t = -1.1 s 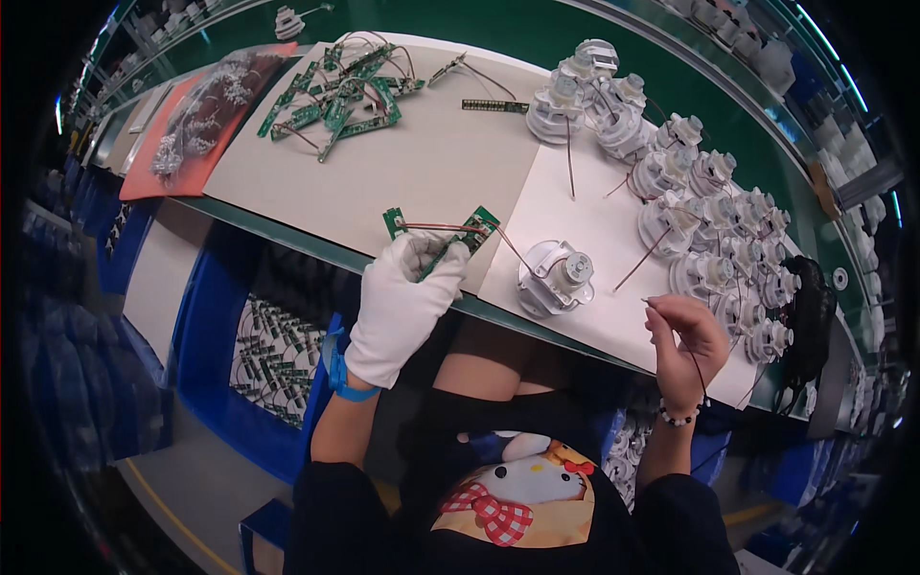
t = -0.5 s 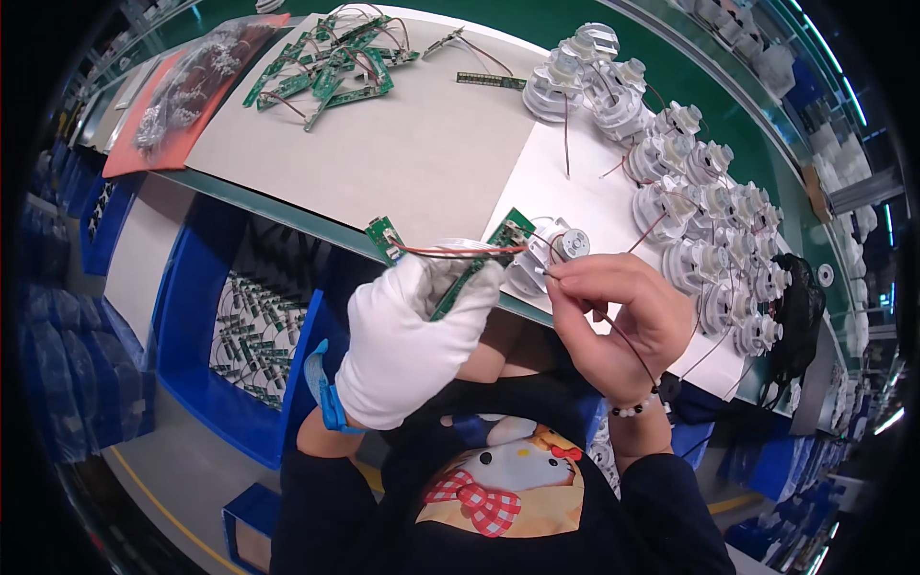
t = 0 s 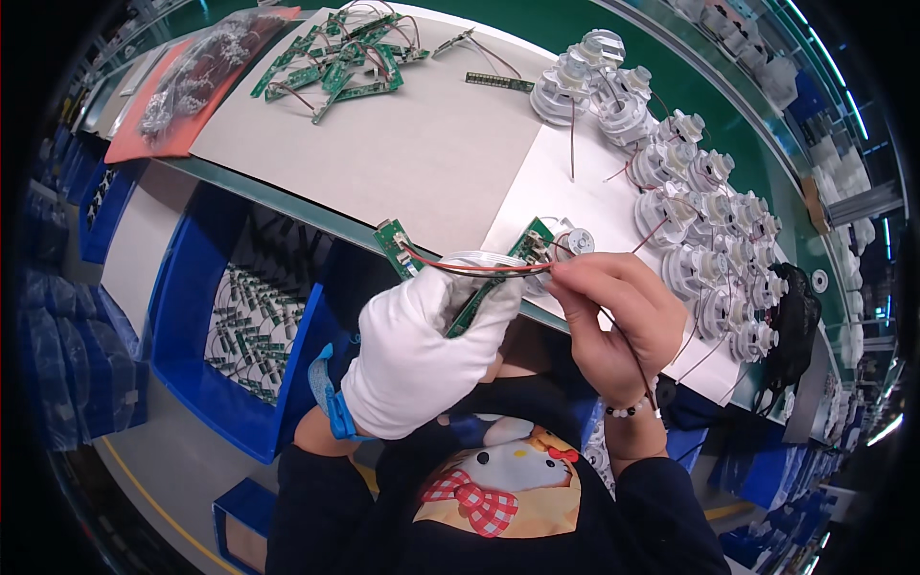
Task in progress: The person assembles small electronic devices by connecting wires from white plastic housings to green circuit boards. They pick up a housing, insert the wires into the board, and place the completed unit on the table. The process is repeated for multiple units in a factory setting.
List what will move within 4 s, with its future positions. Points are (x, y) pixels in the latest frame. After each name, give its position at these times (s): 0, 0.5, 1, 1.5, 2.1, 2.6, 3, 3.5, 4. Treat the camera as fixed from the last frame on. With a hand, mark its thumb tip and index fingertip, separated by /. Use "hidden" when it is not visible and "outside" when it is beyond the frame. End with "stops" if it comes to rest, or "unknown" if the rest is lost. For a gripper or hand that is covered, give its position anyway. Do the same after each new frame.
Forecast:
green circuit board assembly with wires: (499, 276) (503, 286) (503, 291) (510, 300) (511, 295) (508, 291) (518, 283) (527, 304) (359, 207)
red and black connector wire: (630, 345) (639, 337) (625, 354) (632, 351) (618, 362) (620, 352) (636, 344) (630, 381) hidden
left hand: (511, 292)/(495, 270) (506, 307)/(494, 279) (518, 309)/(506, 279) (525, 319)/(517, 288) (518, 312)/(515, 287) (510, 308)/(503, 286) (524, 298)/(524, 275) (520, 324)/(526, 296) (365, 208)/(362, 196)
right hand: (555, 284)/(564, 269) (547, 293)/(569, 277) (545, 294)/(563, 280) (549, 293)/(571, 282) (567, 292)/(569, 286) (556, 288)/(564, 271) (554, 285)/(554, 260) (562, 308)/(553, 290) (718, 319)/(723, 302)

